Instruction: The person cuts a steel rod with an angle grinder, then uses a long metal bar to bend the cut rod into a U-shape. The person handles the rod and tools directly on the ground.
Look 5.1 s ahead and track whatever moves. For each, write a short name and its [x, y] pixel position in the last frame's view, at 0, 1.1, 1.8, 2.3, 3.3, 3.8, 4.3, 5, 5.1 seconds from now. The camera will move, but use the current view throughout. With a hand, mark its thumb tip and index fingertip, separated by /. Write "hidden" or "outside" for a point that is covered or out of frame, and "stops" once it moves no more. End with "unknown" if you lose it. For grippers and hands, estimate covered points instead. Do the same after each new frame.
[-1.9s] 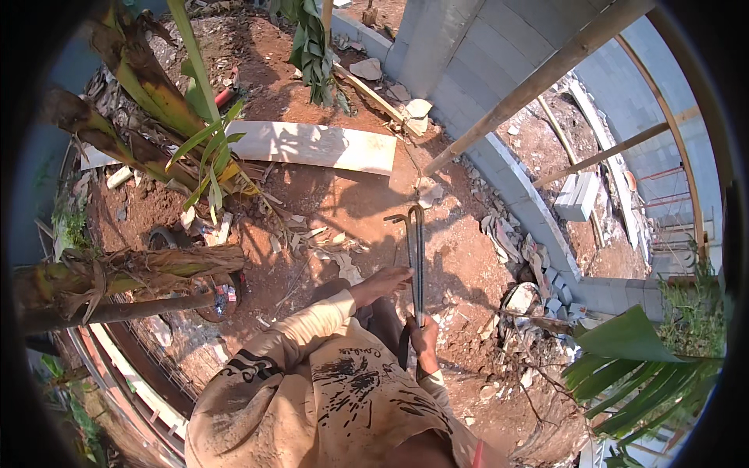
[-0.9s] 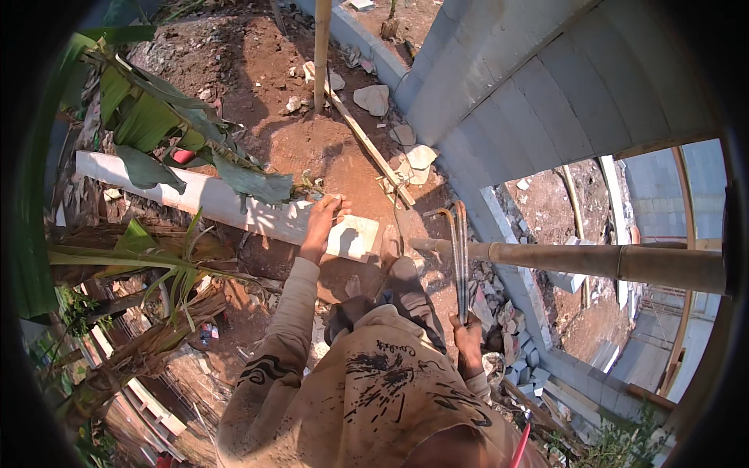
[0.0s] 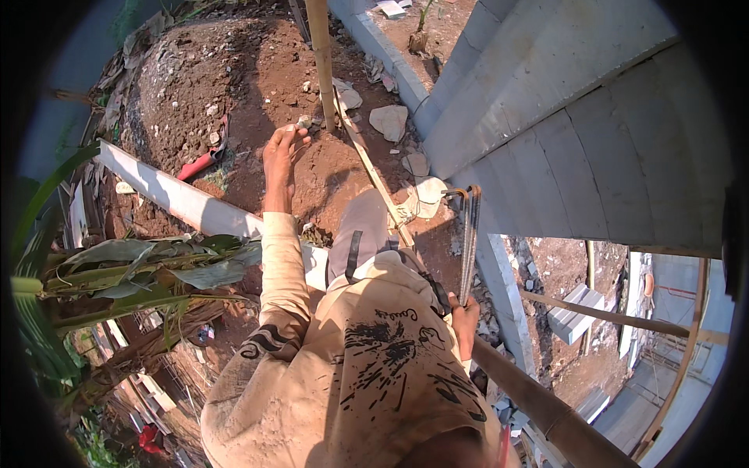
bundle of hooked steel rods: [469, 248] [424, 63] [439, 30] [448, 21] outside outside [504, 8] [484, 17] [482, 15]
long hooked steel rod: hidden hidden hidden hidden hidden outside [505, 25] [510, 32] [513, 28]
left hand: [290, 128]/[296, 127] [282, 24]/[294, 24] [341, 79]/[343, 86] outside outside outside [503, 4]/[499, 4] [486, 16]/[488, 16] [486, 17]/[487, 17]
right hand: [451, 293]/[454, 301] [424, 82]/[427, 88] [432, 41]/[434, 45] [440, 26]/[441, 28] outside outside [500, 21]/[498, 23] [503, 30]/[500, 31] [507, 26]/[505, 27]

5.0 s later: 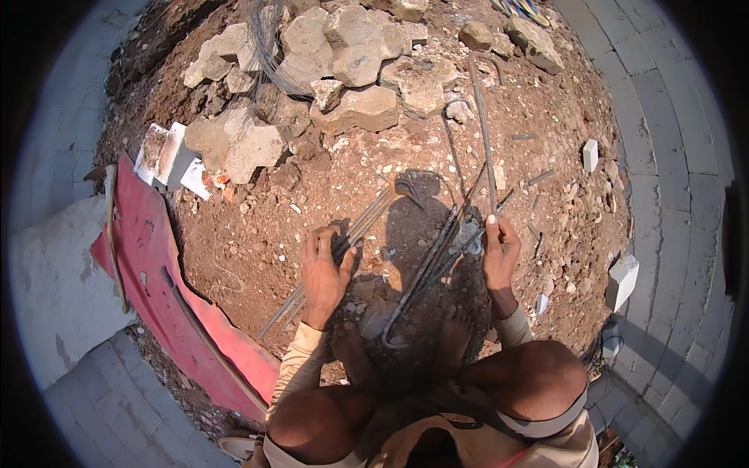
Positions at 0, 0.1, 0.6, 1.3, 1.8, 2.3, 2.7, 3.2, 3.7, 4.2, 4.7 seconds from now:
long hooked steel rod: [488, 164] [507, 157] [518, 144] [513, 200] [517, 200] [474, 195] [423, 184] [419, 207] [425, 206] [411, 197] [387, 195]
whitish hooked steel rod: [412, 287] [412, 287] [412, 287] [371, 236] [306, 223] [340, 227] stops
left hand: [350, 253]/[335, 232] [364, 262]/[352, 244] [392, 280]/[384, 264] [354, 257]/[350, 248] [282, 225]/[291, 222] [416, 266]/[418, 262] [410, 253]/[404, 243] [390, 250]/[384, 236] [380, 248]/[384, 241] [381, 245]/[383, 242] [372, 245]/[361, 241]
right hand: [491, 217]/[484, 225] [501, 199]/[486, 203] [516, 155]/[508, 165] [513, 208]/[507, 220] [516, 218]/[509, 226] [468, 217]/[460, 220] [415, 210]/[415, 211] [428, 271]/[427, 264] [429, 287]/[430, 284] [500, 317]/[504, 311] [536, 398]/[538, 403]

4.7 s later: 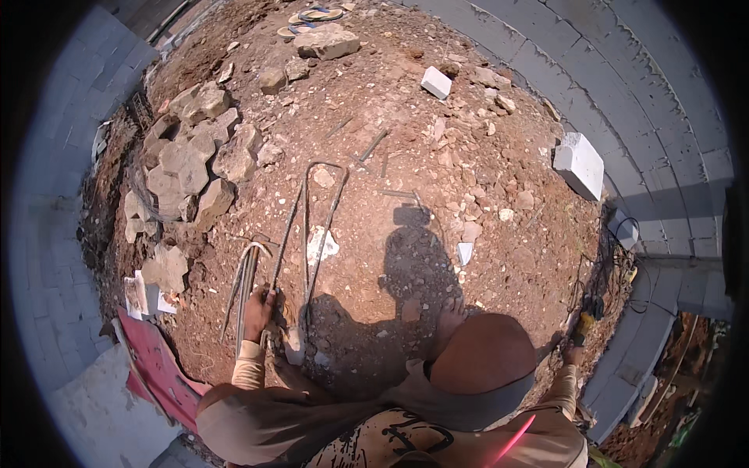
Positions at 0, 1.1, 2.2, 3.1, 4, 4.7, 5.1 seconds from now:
long hooked steel rod: [284, 246] [322, 256] [332, 252] [332, 252] [358, 189] [395, 237] [376, 242]
yellow angle grinder: [588, 318] [582, 247] [434, 234] [421, 217] [446, 187] [395, 165] [390, 171]
left hand: [271, 291]/[270, 291] [322, 322]/[316, 323] [416, 278]/[404, 246] [375, 295]/[352, 281] [365, 233]/[377, 243] [398, 273]/[403, 282] [387, 282]/[393, 289]
right hand: [567, 341]/[574, 345] [573, 271]/[565, 274] [425, 217]/[427, 220] [423, 231]/[433, 222] [448, 207]/[458, 193] [416, 187]/[428, 164] [414, 191]/[424, 168]

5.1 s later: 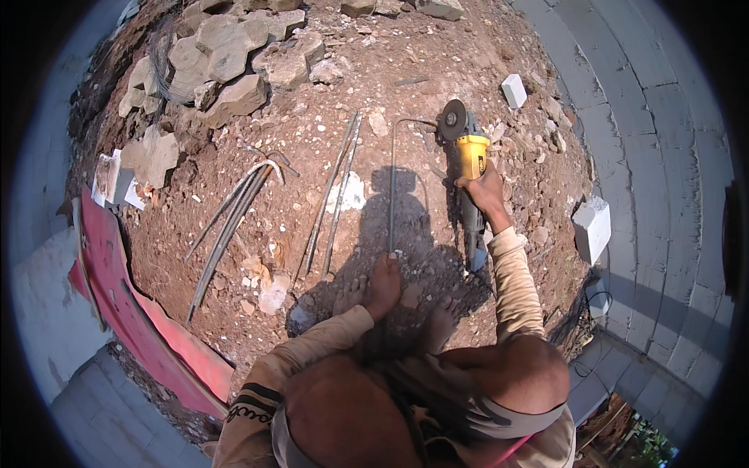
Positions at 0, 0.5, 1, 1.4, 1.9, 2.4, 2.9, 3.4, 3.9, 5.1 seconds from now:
long hooked steel rod: [392, 211] [402, 205] stops
yellow angle grinder: [472, 157] [453, 143] stops
left hand: [393, 257]/[394, 265] [404, 257]/[403, 263] [407, 260]/[408, 263] [408, 259]/[409, 263] [406, 257]/[407, 263] stops
right hand: [460, 181]/[476, 163] [443, 168]/[462, 149] [443, 169]/[461, 151] [444, 169]/[463, 152] [443, 169]/[462, 153] [443, 170]/[464, 155] [442, 169]/[463, 153] [445, 168]/[463, 155] stops

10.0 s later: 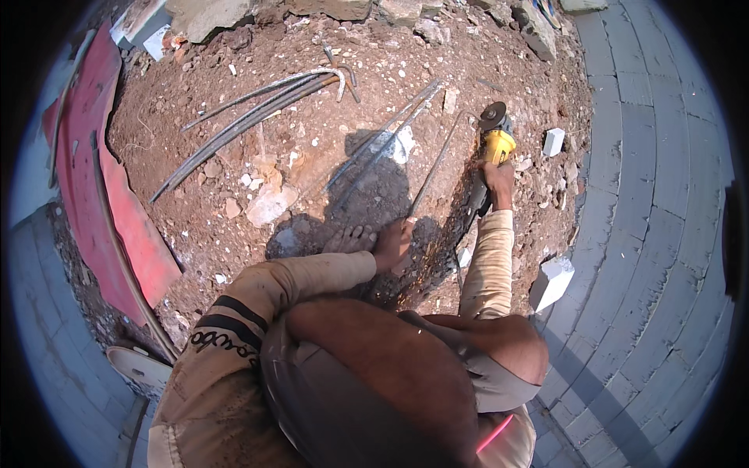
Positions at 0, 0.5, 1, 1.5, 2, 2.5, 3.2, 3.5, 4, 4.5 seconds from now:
yellow angle grinder: [497, 147] [497, 153] [497, 148] [495, 152] [496, 150] [523, 180] [541, 228] [539, 238] [534, 387] outside
left hand: [408, 226]/[406, 232] [411, 227]/[408, 230] [411, 224]/[408, 231] [410, 220]/[405, 232] [411, 220]/[407, 231] [414, 233]/[400, 231] [470, 239]/[466, 231] [466, 232]/[464, 226] [465, 128]/[462, 131] [491, 100]/[484, 101]
right hand: [481, 164]/[494, 162] [483, 165]/[493, 163] [483, 161]/[491, 162] [482, 163]/[492, 166] [480, 164]/[490, 164] [499, 188]/[507, 184] [527, 217]/[528, 216] [531, 231]/[536, 233] [528, 381]/[529, 376] outside

